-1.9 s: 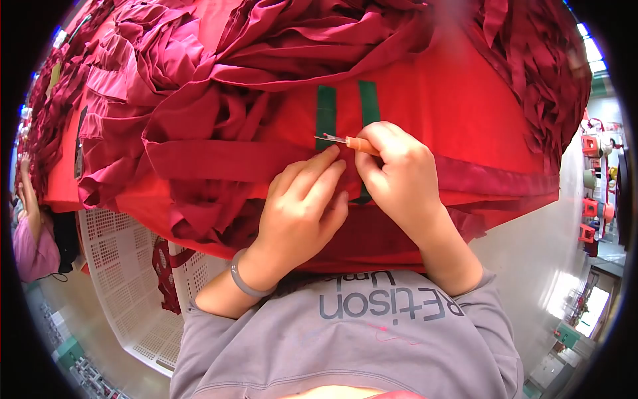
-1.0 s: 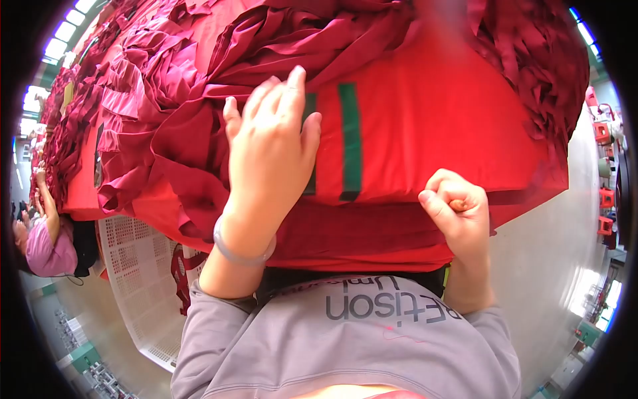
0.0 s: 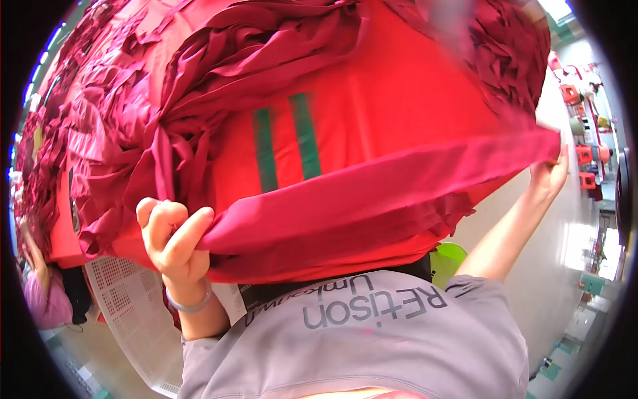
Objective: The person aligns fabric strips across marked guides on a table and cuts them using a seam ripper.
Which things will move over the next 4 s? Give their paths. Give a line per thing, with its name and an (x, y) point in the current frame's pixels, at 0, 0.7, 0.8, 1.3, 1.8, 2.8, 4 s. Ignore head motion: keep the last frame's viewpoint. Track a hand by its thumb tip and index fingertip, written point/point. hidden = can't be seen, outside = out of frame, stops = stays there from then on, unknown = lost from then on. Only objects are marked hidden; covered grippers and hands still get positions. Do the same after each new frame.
orange-handled seam ripper: (502, 129) (553, 140) (553, 139) (420, 118) (315, 183) (306, 184) (317, 178)
burgundy fabric strip: (344, 195) (364, 159) (368, 158) (359, 157) (325, 169) (315, 168) (324, 167)
left hand: (215, 233)/(202, 210) (159, 197)/(157, 178) (161, 203)/(161, 180) (280, 197)/(266, 165) (300, 204)/(287, 170) (294, 200)/(285, 170) (287, 203)/(292, 175)
right hand: (561, 140)/(553, 129) (542, 133)/(543, 135) (547, 128)/(549, 130) (423, 145)/(424, 108) (324, 220)/(313, 183) (320, 216)/(305, 185) (335, 212)/(319, 181)

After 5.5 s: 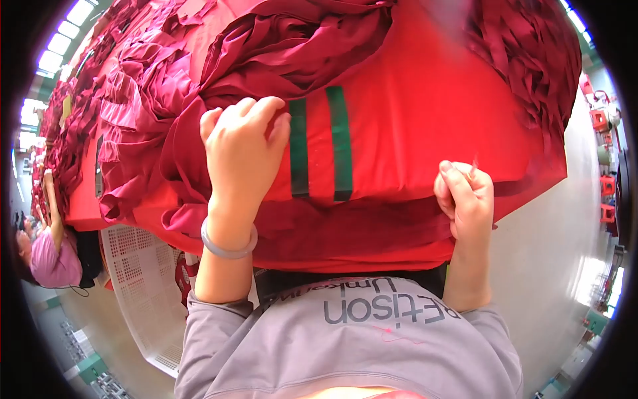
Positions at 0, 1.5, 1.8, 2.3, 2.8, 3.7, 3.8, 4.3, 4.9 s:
orange-handled seam ripper: (473, 172) hidden hidden (566, 175) (583, 179) (363, 177) (350, 183) (352, 176) (347, 175)
burgundy fabric strip: hidden (369, 196) (370, 198) (398, 165) (402, 169) (393, 165) (377, 165) (372, 166) (378, 163)
left hand: (284, 119)/(280, 103) (237, 212)/(232, 196) (261, 176)/(240, 197) (269, 159)/(259, 161) (271, 160)/(259, 164) (319, 197)/(319, 165) (319, 199)/(319, 165) (336, 208)/(332, 172) (335, 208)/(331, 171)
right hand: (441, 165)/(453, 200) (585, 189)/(582, 187) (573, 182)/(574, 186) (569, 160)/(574, 158) (591, 168)/(589, 168) (373, 199)/(368, 162) (360, 205)/(357, 173) (356, 196)/(355, 170) (356, 193)/(351, 171)

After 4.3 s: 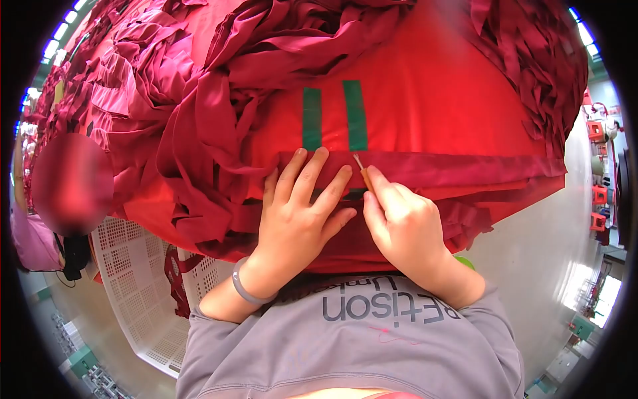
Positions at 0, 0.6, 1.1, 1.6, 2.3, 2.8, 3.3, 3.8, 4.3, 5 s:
orange-handled seam ripper: (366, 177) (361, 176) (361, 179) (357, 172) (351, 179) (344, 172) (387, 145) (376, 161) (374, 147) (359, 126)
burgundy fabric strip: (387, 168) (393, 165) (384, 169) (382, 169) (379, 169) (380, 168) (371, 166) (366, 169) stops
right hand: (369, 198)/(369, 170) (370, 196)/(366, 172) (370, 207)/(366, 181) (360, 197)/(358, 169) (363, 207)/(355, 182) (349, 198)/(347, 169) (383, 163)/(391, 134) (374, 183)/(377, 154) (381, 163)/(385, 126) (367, 137)/(366, 130)

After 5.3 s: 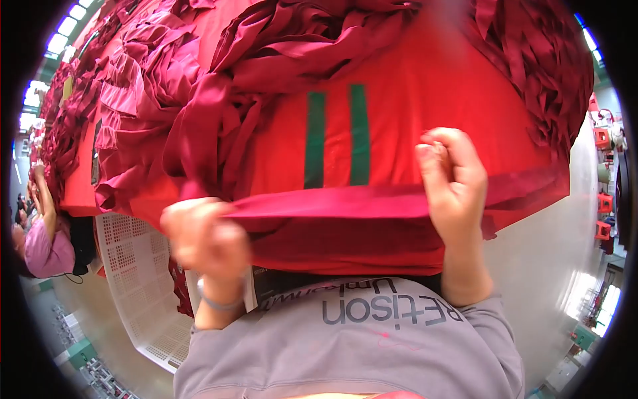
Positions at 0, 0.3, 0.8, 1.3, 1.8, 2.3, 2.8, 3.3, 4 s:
orange-handled seam ripper: hidden hidden hidden (377, 142) (542, 180) (579, 196) (535, 193) (366, 188) (353, 193)
burgundy fabric strip: hidden hidden (358, 51) (325, 111) (392, 159) (414, 183) (427, 183) (390, 180) (380, 180)
left hand: (219, 221)/(224, 209) (199, 128)/(190, 94) (323, 88)/(318, 76) (257, 217)/(250, 206) (241, 166)/(217, 168) (287, 169)/(268, 169) (327, 207)/(337, 184) (334, 213)/(347, 181) (330, 207)/(328, 175)
right hand: (420, 146)/(428, 147) (448, 167)/(472, 196) (460, 181)/(474, 210) (353, 113)/(324, 130) (573, 154)/(571, 137) (571, 178)/(572, 183) (505, 170)/(506, 142) (375, 223)/(371, 191) (364, 224)/(358, 192)

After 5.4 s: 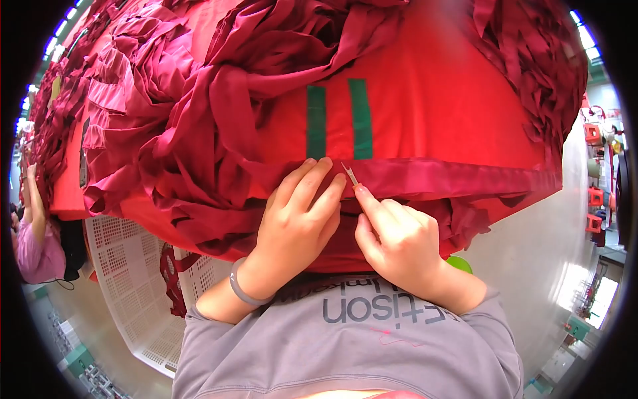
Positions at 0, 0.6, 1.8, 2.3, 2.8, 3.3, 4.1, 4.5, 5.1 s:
orange-handled seam ripper: (357, 186) (362, 188) (536, 179) (543, 214) (546, 238) (445, 115) (559, 179) (572, 190) (467, 145)
burgundy fabric strip: (384, 177) (381, 177) (365, 210) hidden hidden hidden hidden hidden hidden
burgundy fabric strip: hidden hidden hidden hidden (371, 62) (361, 119) (423, 185) (419, 176) (413, 177)
left hand: (329, 205)/(341, 177) (329, 209)/(346, 179) (268, 227)/(268, 217) (363, 127)/(364, 106) (349, 79)/(345, 72) (253, 224)/(230, 204) (255, 178)/(233, 179) (259, 167)/(243, 162) (324, 206)/(335, 175)
right hand: (366, 219)/(360, 187) (370, 223)/(366, 192) (532, 189)/(500, 234) (596, 298)/(567, 318) (542, 237)/(512, 261) (449, 81)/(446, 83) (575, 172)/(573, 175) (567, 171)/(567, 174) (474, 167)/(457, 154)

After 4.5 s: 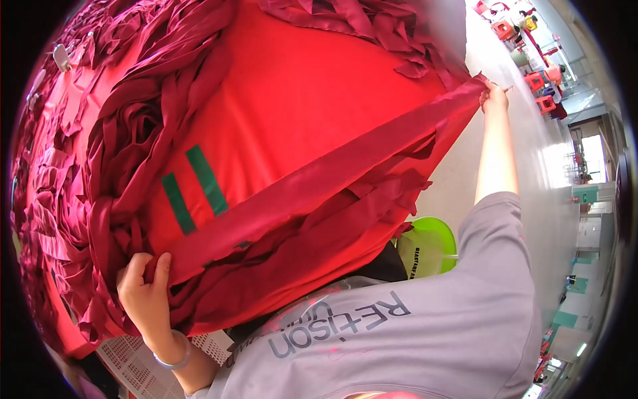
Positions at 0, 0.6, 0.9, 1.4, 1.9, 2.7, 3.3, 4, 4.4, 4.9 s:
orange-handled seam ripper: (498, 93) (303, 146) (237, 226) (227, 226) (228, 236) (217, 235) (222, 237) (231, 215) (219, 223) (211, 221)
burgundy fabric strip: (304, 188) (285, 200) (260, 207) (253, 211) (245, 218) (244, 216) (241, 216) (233, 220) (233, 223) (215, 238)
left hand: (165, 260)/(153, 262) (223, 267)/(212, 241) (233, 265)/(214, 232) (238, 262)/(219, 232) (227, 262)/(202, 234) (225, 262)/(208, 236) (226, 265)/(213, 239) (226, 267)/(216, 240) (227, 267)/(218, 238) (226, 268)/(217, 243)
right hand: (483, 78)/(485, 81) (320, 164)/(301, 160) (264, 245)/(240, 220) (251, 250)/(232, 227) (253, 258)/(233, 236) (238, 256)/(219, 233) (236, 257)/(221, 231) (242, 234)/(225, 206) (235, 237)/(207, 208) (222, 221)/(218, 215)

